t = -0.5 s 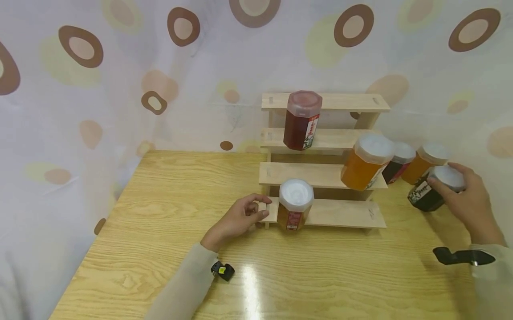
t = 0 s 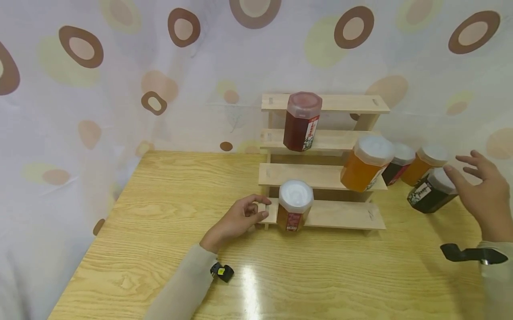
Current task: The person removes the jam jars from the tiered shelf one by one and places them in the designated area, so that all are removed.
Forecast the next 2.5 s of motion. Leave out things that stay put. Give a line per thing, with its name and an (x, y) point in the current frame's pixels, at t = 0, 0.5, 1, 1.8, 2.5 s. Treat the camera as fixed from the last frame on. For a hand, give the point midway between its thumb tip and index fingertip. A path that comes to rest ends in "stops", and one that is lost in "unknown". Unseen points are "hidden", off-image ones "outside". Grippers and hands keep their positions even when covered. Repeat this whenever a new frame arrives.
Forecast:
right hand: (451, 162) (459, 141) (440, 130) (408, 112) (371, 107)

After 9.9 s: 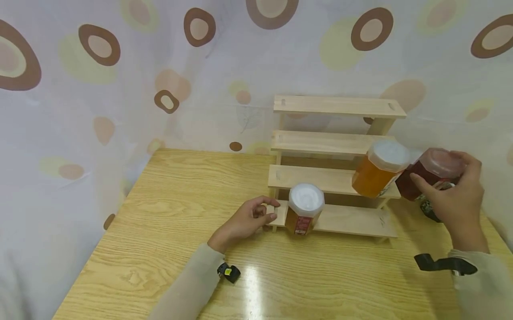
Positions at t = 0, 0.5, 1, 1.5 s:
red jam jar with pinkish lid: (429, 175) (419, 184) (412, 186) (411, 189)
right hand: (431, 163) (420, 173) (415, 179) (415, 181)

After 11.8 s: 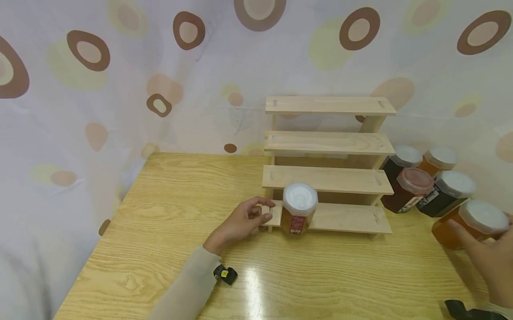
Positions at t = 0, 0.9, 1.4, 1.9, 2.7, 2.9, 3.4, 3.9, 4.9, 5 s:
amber jam jar with white lid and red label: (298, 209) (298, 209) (298, 209) (298, 209) (298, 209) (298, 209) (299, 209) (299, 208) (340, 199) (348, 199)
right hand: (475, 209) (506, 194) (464, 182) (402, 178) (333, 188) (320, 192) (302, 200) (298, 200) (341, 192) (350, 191)

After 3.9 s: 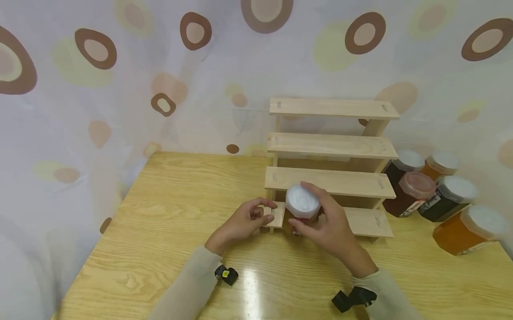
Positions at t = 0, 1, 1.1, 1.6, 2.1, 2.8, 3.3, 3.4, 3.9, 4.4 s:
amber jam jar with white lid and red label: (301, 210) (342, 202) (350, 202) (398, 199) (433, 203) (425, 214) (421, 218) (421, 218) (418, 219) hidden
right hand: (300, 202) (344, 194) (353, 194) (402, 189) (436, 192) (429, 202) (424, 206) stops

